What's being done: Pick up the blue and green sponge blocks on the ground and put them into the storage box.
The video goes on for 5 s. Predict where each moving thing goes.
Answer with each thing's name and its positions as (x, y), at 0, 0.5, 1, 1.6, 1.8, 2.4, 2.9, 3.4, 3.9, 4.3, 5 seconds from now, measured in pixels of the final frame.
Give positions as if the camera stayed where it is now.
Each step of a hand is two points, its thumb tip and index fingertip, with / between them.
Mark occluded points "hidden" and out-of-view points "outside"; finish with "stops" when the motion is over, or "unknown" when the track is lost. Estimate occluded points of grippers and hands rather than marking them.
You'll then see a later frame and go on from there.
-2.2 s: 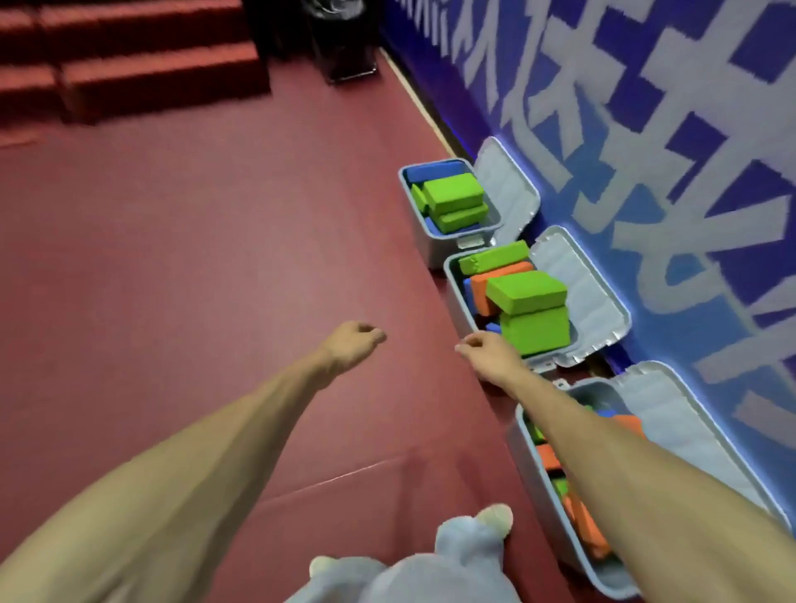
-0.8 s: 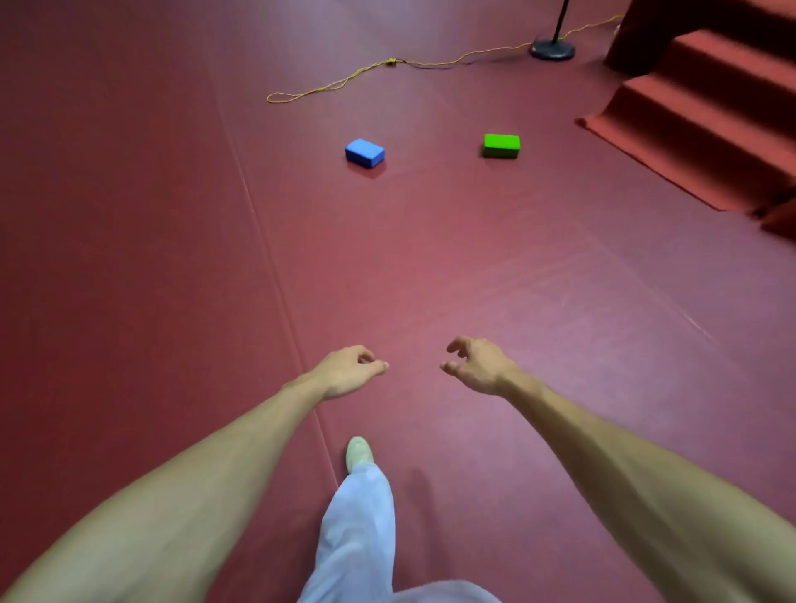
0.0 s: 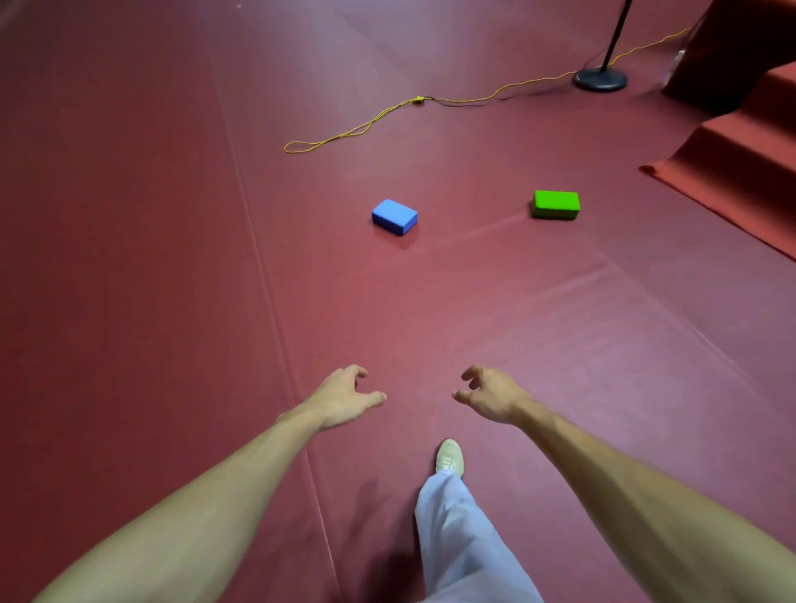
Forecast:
blue sponge block: (394, 216) (394, 216) (394, 216) (394, 216) (394, 216) (394, 216) (398, 209) (421, 180) (493, 174) (507, 187) (510, 171)
green sponge block: (556, 204) (556, 204) (556, 204) (556, 204) (556, 204) (556, 204) (556, 204) (556, 204) (556, 204) (555, 202) (548, 177)
left hand: (384, 397)/(366, 377) (409, 231)/(394, 228) (378, 154)/(367, 160) (400, 110)/(390, 118) (406, 121)/(397, 129) (397, 204)/(385, 212) (400, 209)/(389, 215) (425, 177)/(414, 186) (496, 177)/(482, 178) (511, 191)/(495, 188) (513, 173)/(497, 173)
right hand: (454, 392)/(464, 380) (462, 238)/(471, 241) (422, 151)/(434, 155) (428, 112)/(438, 120) (429, 121)/(436, 130) (409, 201)/(415, 202) (409, 213)/(414, 214) (433, 187)/(435, 189) (514, 185)/(516, 193) (538, 202)/(539, 213) (540, 176)/(540, 186)

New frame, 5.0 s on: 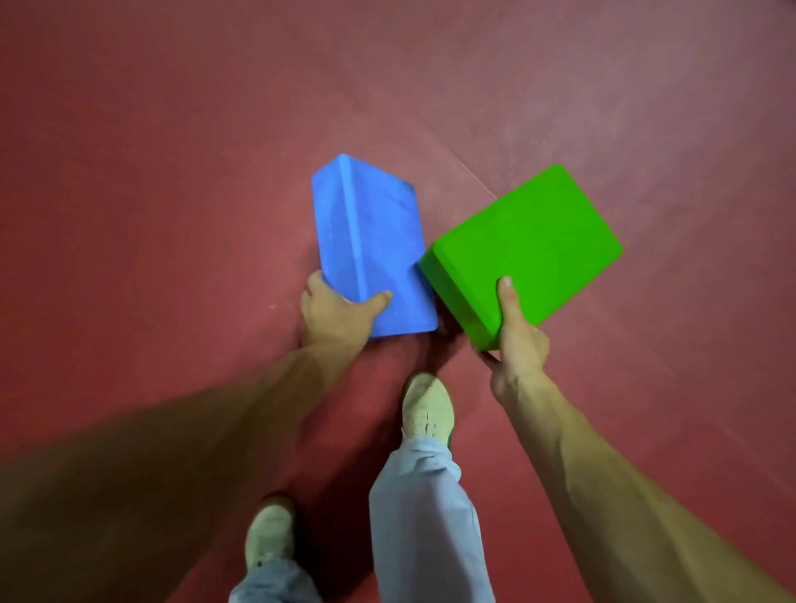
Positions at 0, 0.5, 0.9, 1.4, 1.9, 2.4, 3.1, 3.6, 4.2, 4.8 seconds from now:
blue sponge block: (373, 246) (279, 580) hidden hidden hidden hidden hidden hidden hidden hidden
green sponge block: (522, 252) outside hidden hidden hidden hidden hidden hidden hidden hidden
left hand: (388, 290)/(325, 274) outside unknown
right hand: (497, 282)/(498, 306) outside unknown

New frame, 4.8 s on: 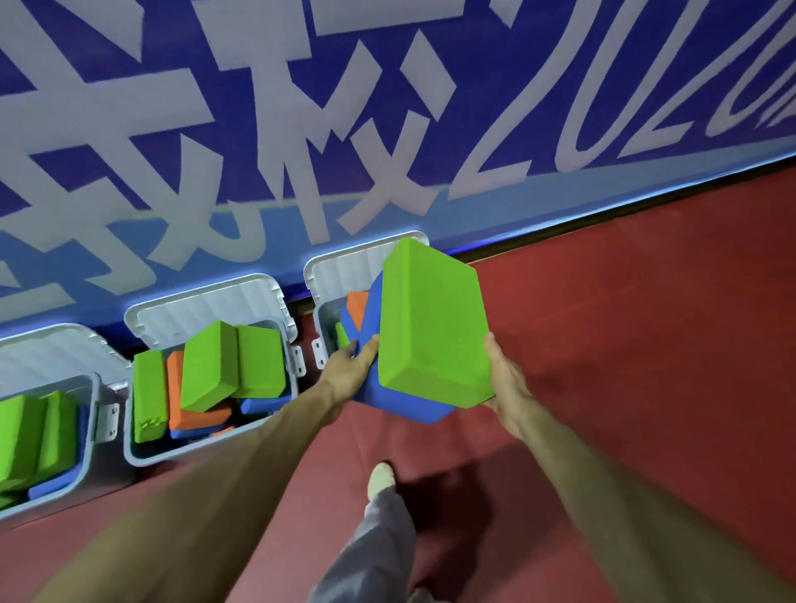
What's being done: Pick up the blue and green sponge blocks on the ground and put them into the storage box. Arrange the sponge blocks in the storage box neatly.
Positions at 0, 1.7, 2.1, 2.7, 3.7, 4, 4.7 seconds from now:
blue sponge block: (383, 373) (486, 348) (480, 363) stops
green sponge block: (434, 323) (504, 314) (494, 333) (471, 337) stops
orange sponge block: (358, 306) (358, 306) (358, 306) (358, 306) (362, 318) (365, 316) (328, 295)
blue sponge block: (350, 326) (350, 326) (350, 326) (350, 326) (369, 345) (372, 343) (348, 332)
right hand: (483, 337)/(466, 349) (517, 320)/(515, 323) (504, 340)/(505, 344) (465, 310)/(462, 308) (385, 315)/(385, 319) (387, 311)/(383, 312) (360, 311)/(352, 303)

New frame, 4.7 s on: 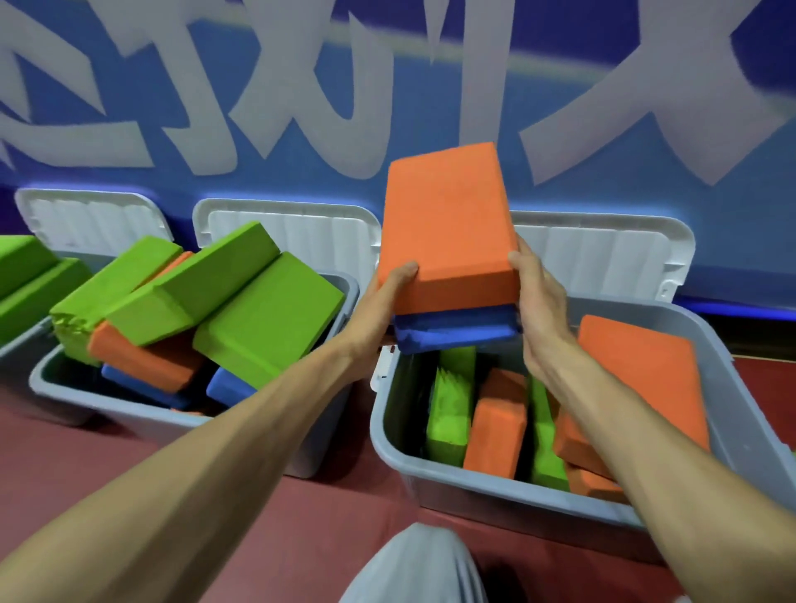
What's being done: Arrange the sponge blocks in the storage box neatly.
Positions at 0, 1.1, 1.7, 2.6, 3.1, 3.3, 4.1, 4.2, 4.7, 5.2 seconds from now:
orange sponge block: (448, 226) (388, 289) (371, 282) (362, 283) stops
blue sponge block: (455, 328) (393, 362) (369, 353) (389, 352) stops
orange sponge block: (498, 423) (498, 423) (498, 423) (511, 418) (492, 385) (500, 377) (509, 366) stops
green sponge block: (451, 405) (451, 405) (451, 405) (451, 405) (451, 405) (451, 405) (461, 391) (463, 393) (472, 377) (468, 365)
orange sponge block: (637, 392) (637, 392) (637, 392) (631, 407) stops
left hand: (417, 265)/(417, 273) (360, 291)/(361, 306) (336, 284)/(318, 260) (514, 408)/(494, 372) (487, 363)/(465, 362) (496, 357)/(476, 361) (477, 431)/(432, 377) (480, 416)/(434, 374) (499, 336)/(452, 337) (483, 338)/(447, 328)
right hand: (508, 254)/(496, 230) (433, 304)/(428, 293) (410, 308)/(422, 299) (581, 392)/(575, 368) (520, 393)/(511, 371) (526, 382)/(506, 356) (508, 377)/(525, 346) (509, 377)/(526, 345) (515, 383)/(510, 330) (508, 383)/(500, 334)

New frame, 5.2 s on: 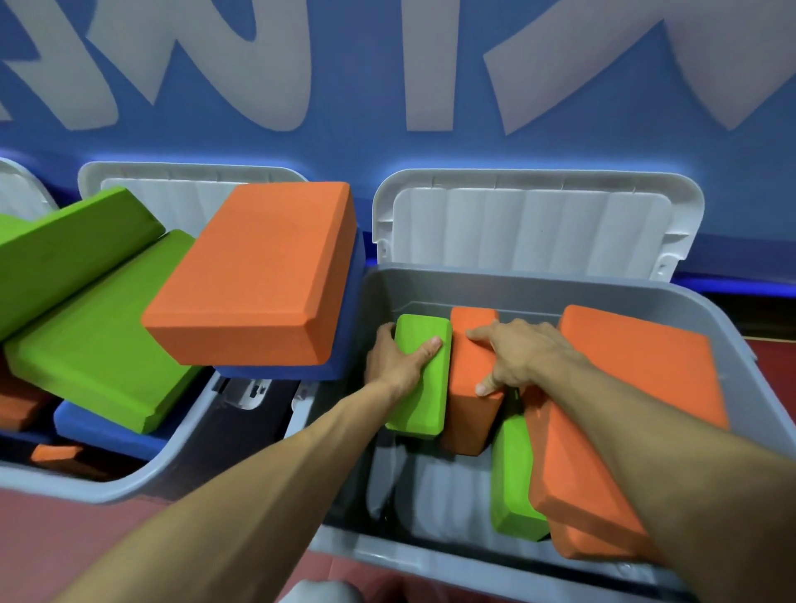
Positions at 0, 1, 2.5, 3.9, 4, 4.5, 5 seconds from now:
orange sponge block: (473, 378) (472, 376) (467, 399) stops
green sponge block: (420, 374) (424, 369) (417, 355) stops
orange sponge block: (628, 423) (628, 423) (588, 298) (422, 379) (428, 391) (429, 461) (487, 486)
left hand: (440, 337)/(398, 323) (421, 358)/(436, 335) (533, 285)/(484, 258) (402, 253)/(428, 299) (407, 286)/(421, 323) (398, 409)/(379, 356) (544, 461)/(464, 411)
right hand: (473, 395)/(464, 328) (475, 395)/(472, 330) (703, 167)/(630, 219) (448, 245)/(445, 286) (439, 257)/(437, 300) (448, 373)/(446, 368) (619, 426)/(638, 421)

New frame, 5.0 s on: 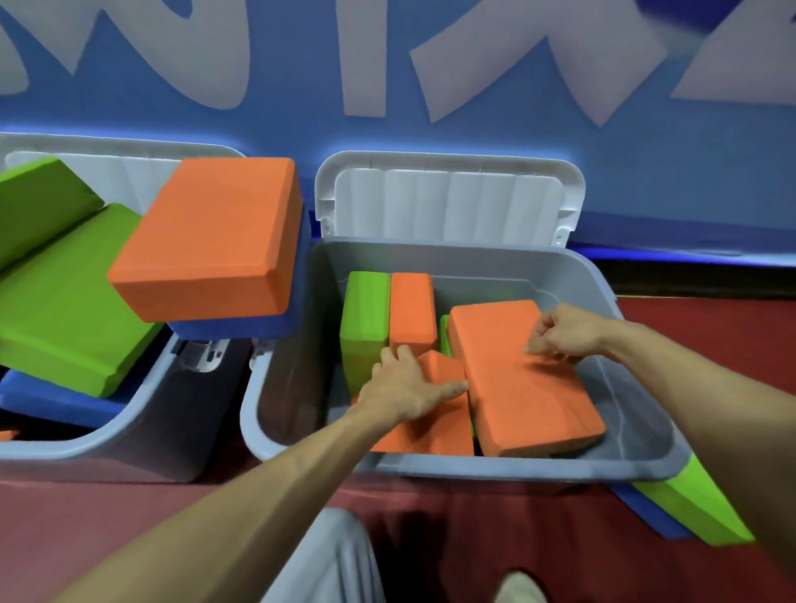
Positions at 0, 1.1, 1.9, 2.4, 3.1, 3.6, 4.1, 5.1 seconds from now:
orange sponge block: (425, 408) (365, 393) (351, 391) (349, 394) (364, 395) (364, 405) stops
orange sponge block: (522, 377) (518, 335) (443, 358) (402, 368) (427, 396) (421, 401) stops
green sponge block: (446, 338) (446, 338) (446, 338) (446, 338) (446, 338) (446, 338) (459, 366) (472, 356)
left hand: (468, 383)/(405, 357) (404, 395)/(363, 335) (386, 387)/(351, 333) (365, 376)/(354, 334) (373, 381)/(365, 340) (430, 401)/(422, 341) (418, 359)/(418, 321) (419, 359)/(418, 320)
right hand: (523, 354)/(536, 349) (534, 311)/(551, 318) (415, 266)/(448, 268) (371, 303)/(396, 319) (418, 357)/(435, 339) (482, 363)/(478, 354) (471, 453)/(459, 368) (459, 315)/(468, 317)

